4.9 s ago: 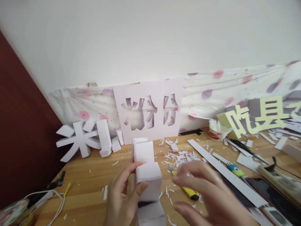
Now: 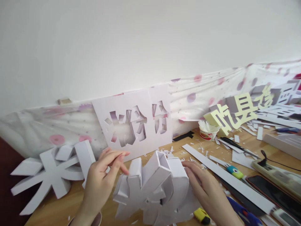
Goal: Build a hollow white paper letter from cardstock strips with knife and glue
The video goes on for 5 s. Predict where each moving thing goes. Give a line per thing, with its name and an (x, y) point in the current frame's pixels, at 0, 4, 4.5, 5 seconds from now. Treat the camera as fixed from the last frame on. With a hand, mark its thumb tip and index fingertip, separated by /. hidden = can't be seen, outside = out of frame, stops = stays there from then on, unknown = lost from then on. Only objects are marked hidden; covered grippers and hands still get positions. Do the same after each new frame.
hollow white 3D paper letter: (154, 188) (160, 192) (162, 194) (159, 195)
yellow utility knife: (200, 214) hidden hidden (222, 215)
left hand: (124, 155)/(129, 156) outside/(155, 210) outside/(160, 209) (173, 220)/(151, 202)

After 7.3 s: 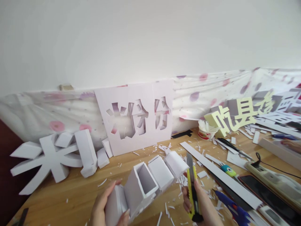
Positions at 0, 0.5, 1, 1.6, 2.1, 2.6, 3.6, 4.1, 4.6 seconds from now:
hollow white 3D paper letter: hidden outside (146, 213) (138, 212) (136, 208) (138, 207) (142, 213) stops
yellow utility knife: (192, 190) (177, 206) (168, 209) (155, 201) (172, 203) (182, 195) (180, 183) stops
right hand: (190, 179)/(185, 182) (200, 219)/(199, 221) (180, 214)/(177, 209) (166, 201)/(167, 194) (179, 205)/(181, 211) (186, 206)/(186, 196) (182, 208)/(178, 207) unknown

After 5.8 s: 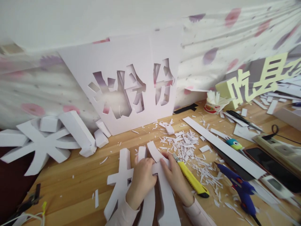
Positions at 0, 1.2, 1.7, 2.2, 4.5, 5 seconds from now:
hollow white 3D paper letter: (141, 185) (131, 207) (124, 192) (150, 214) (125, 187) (127, 190)
left hand: (152, 175)/(156, 166) (103, 206)/(95, 194) (100, 217)/(79, 207) (115, 218)/(116, 186) outside/(107, 214) (107, 208)/(109, 198)
right hand: (161, 158)/(161, 154) (162, 176)/(162, 162) (154, 168)/(164, 146) (150, 168)/(153, 141) (145, 147)/(152, 130) (149, 158)/(147, 146)

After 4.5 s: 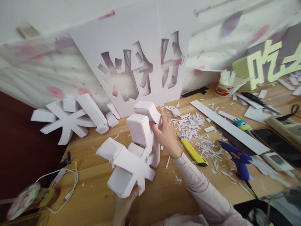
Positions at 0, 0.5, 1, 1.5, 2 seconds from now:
hollow white 3D paper letter: (135, 149) (137, 153) (150, 150) (135, 141) (136, 140)
left hand: (133, 184)/(122, 170) (122, 165)/(122, 160) (127, 165)/(137, 158) (119, 181)/(121, 175) (87, 193)/(92, 187)
right hand: (151, 122)/(158, 109) (155, 129)/(153, 121) (166, 144)/(184, 107) (146, 128)/(157, 104) (143, 125)/(155, 100)

